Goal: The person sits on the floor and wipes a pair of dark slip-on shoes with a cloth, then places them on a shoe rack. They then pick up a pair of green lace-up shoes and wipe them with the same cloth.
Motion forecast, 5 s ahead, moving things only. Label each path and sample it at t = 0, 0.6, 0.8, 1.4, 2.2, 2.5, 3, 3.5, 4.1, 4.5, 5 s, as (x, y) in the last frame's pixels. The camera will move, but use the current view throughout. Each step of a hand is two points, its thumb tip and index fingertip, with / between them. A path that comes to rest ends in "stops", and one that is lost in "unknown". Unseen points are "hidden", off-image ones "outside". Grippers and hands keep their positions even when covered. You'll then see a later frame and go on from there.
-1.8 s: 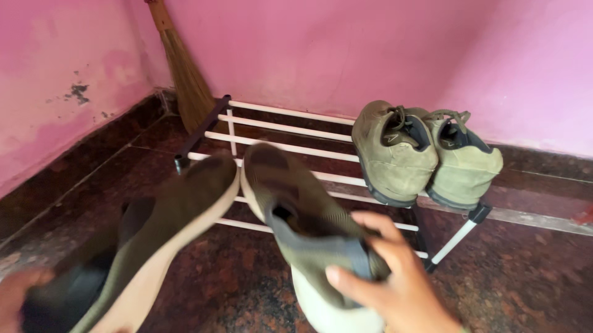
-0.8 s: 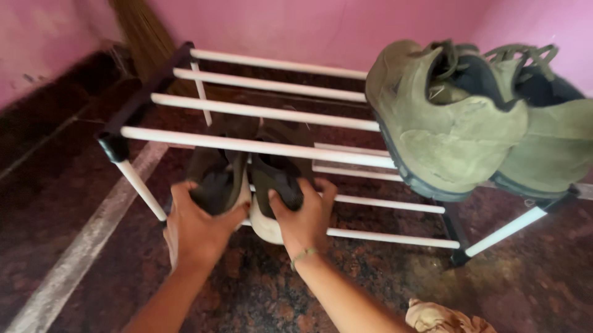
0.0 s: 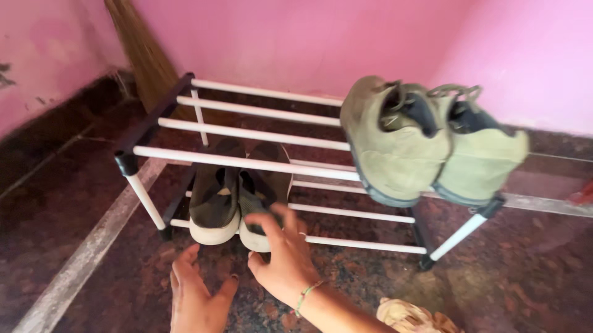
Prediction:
green lace-up shoe: (394, 139) (394, 139) (394, 139) (393, 126) (392, 192) outside outside outside outside outside outside
beige cloth: (412, 317) (412, 317) (412, 317) (412, 317) (412, 317) (412, 317) (412, 317) (410, 321) (398, 314) (379, 309) (323, 313)
left hand: (235, 273)/(190, 243) (395, 172)/(345, 90) (400, 175)/(359, 108) (417, 183)/(399, 119) outside outside outside outside outside outside outside
right hand: (252, 259)/(250, 219) (438, 157)/(429, 131) (448, 139)/(459, 102) (443, 178)/(457, 111) (589, 285)/(414, 171) outside/(326, 326) outside (399, 305)/(442, 284) outside/(386, 304) outside/(368, 314) outside/(316, 328)

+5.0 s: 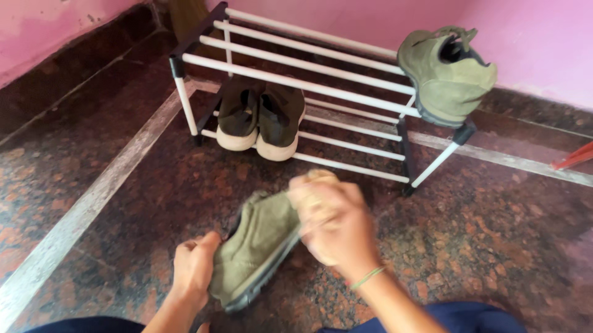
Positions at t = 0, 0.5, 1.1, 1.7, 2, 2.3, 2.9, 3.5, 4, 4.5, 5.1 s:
green lace-up shoe: (259, 245) (255, 254) (297, 216) (293, 213) (284, 219) (258, 235) (265, 223) (297, 207) (268, 219) (263, 225) (268, 219)
beige cloth: (317, 203) (281, 209) (252, 222) (257, 228) (261, 243) (287, 226) (264, 255) (231, 221) (244, 261) (252, 271) (264, 263)
left hand: (215, 237)/(223, 249) (221, 240)/(227, 252) (220, 233)/(223, 243) (211, 230)/(218, 245) (212, 232)/(219, 244) (215, 215)/(222, 233) (233, 217)/(226, 237) (225, 219)/(227, 233) (224, 213)/(226, 234) (221, 216)/(222, 233) (236, 219)/(228, 232)
right hand: (309, 224)/(312, 192) (273, 245)/(255, 223) (255, 256)/(235, 234) (253, 264)/(245, 233) (271, 289)/(256, 269) (288, 263)/(279, 240) (266, 289)/(249, 269) (231, 247)/(221, 202) (249, 272)/(232, 241) (250, 287)/(242, 251) (262, 276)/(257, 238)

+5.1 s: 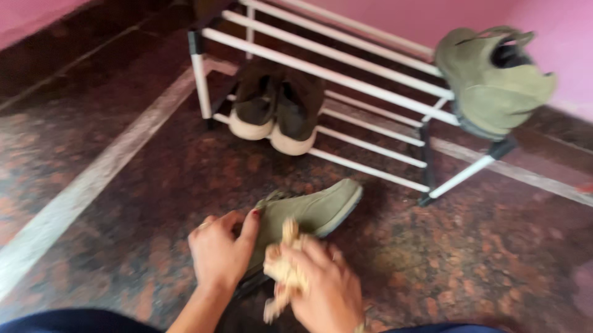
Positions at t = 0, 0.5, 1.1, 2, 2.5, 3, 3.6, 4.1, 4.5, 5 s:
green lace-up shoe: (292, 217) (279, 262) (288, 242) (288, 231) (294, 246) (287, 237) (310, 227) (292, 232) (284, 225) (301, 230)
beige cloth: (285, 265) (293, 216) (302, 192) (320, 233) (312, 213) (327, 216) (328, 261) (325, 222) (320, 223) (342, 237)
left hand: (258, 214)/(247, 226) (271, 224)/(256, 226) (277, 226)/(257, 227) (290, 231)/(267, 231) (294, 232)/(267, 233) (291, 233)/(266, 228) (292, 227)/(266, 222) (298, 238)/(268, 218) (292, 236)/(263, 222) (296, 236)/(263, 222)
right hand: (285, 281)/(282, 239) (301, 233)/(297, 195) (305, 214)/(297, 178) (312, 270)/(312, 229) (317, 233)/(314, 199) (322, 255)/(323, 213) (323, 291)/(318, 248) (329, 255)/(330, 215) (326, 254)/(325, 208) (336, 277)/(334, 226)

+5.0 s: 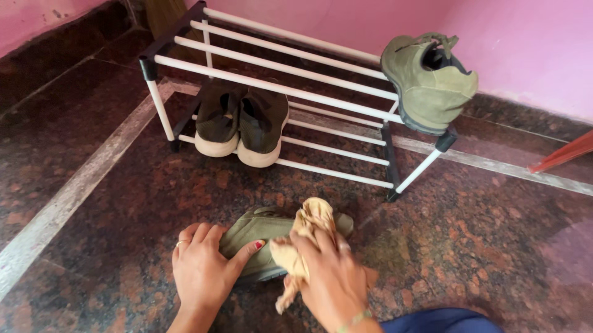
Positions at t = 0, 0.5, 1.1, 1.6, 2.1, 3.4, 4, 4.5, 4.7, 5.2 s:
green lace-up shoe: (264, 239) (272, 244) (272, 244) (266, 243) (259, 234) (280, 245) (285, 247) (312, 237) (262, 254) (320, 242)
beige cloth: (301, 240) (302, 214) (312, 236) (309, 224) (299, 231) (339, 231) (349, 231) (235, 227) (277, 228) (242, 221)
left hand: (259, 246)/(225, 236) (261, 247)/(227, 236) (266, 252)/(233, 234) (261, 254)/(228, 236) (256, 246)/(228, 230) (250, 240)/(227, 234) (243, 238)/(231, 238) (239, 249)/(227, 231) (243, 240)/(228, 239) (248, 248)/(237, 238)
right hand: (300, 280)/(293, 230) (302, 230)/(308, 197) (308, 261)/(311, 219) (311, 255)/(293, 230) (290, 269)/(286, 238) (332, 244)/(332, 213) (341, 239)/(347, 219) (235, 248)/(240, 226) (284, 244)/(285, 225) (257, 245)/(262, 227)

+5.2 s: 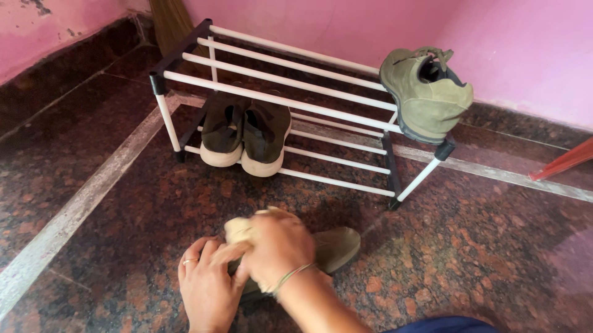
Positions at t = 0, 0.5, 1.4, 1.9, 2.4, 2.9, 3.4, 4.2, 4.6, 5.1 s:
green lace-up shoe: (320, 252) (262, 241) (250, 243) (233, 236) (252, 242) (247, 244) (245, 270) (266, 263) (268, 268) (235, 249)
beige cloth: (243, 231) (312, 260) (312, 257) (254, 246) (342, 259) (297, 252) (271, 246) (293, 244) (327, 268) (266, 262)
left hand: (248, 257)/(238, 248) (234, 273)/(240, 247) (246, 271)/(225, 249) (253, 272)/(240, 244) (255, 261)/(238, 252) (255, 273)/(241, 257) (257, 297)/(250, 281) (268, 268)/(253, 240) (267, 271)/(238, 247) (253, 265)/(249, 257)
right hand: (257, 255)/(262, 237) (316, 286)/(308, 253) (311, 288)/(303, 252) (273, 274)/(255, 235) (344, 275)/(340, 244) (299, 284)/(290, 253) (274, 281)/(269, 245) (302, 270)/(295, 234) (328, 292)/(329, 264) (273, 289)/(268, 252)

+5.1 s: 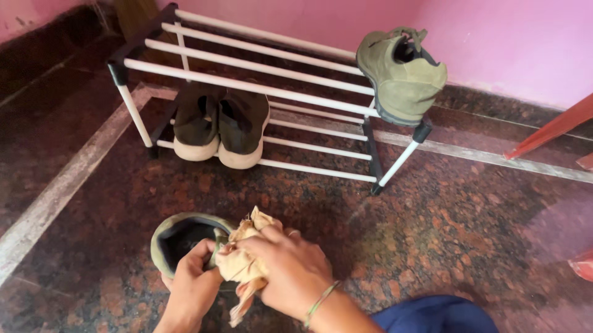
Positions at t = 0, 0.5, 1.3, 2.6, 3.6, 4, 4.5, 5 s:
green lace-up shoe: (215, 245) (236, 238) (219, 240) (177, 229) (250, 257) (281, 270) (271, 252) (292, 222)
beige cloth: (245, 257) (305, 222) (293, 259) (214, 239) (288, 235) (327, 229) (310, 216) (233, 259)
left hand: (234, 260)/(230, 253) (229, 261)/(221, 257) (215, 271)/(220, 245) (196, 240)/(204, 228) (255, 186)/(251, 190) (320, 217)/(317, 212) (234, 293)/(242, 249) (235, 292)/(236, 246)
right hand: (253, 284)/(247, 246) (301, 246)/(301, 208) (319, 277)/(288, 253) (229, 274)/(213, 234) (297, 278)/(272, 236) (328, 259)/(318, 219) (306, 244)/(308, 207) (235, 288)/(233, 255)

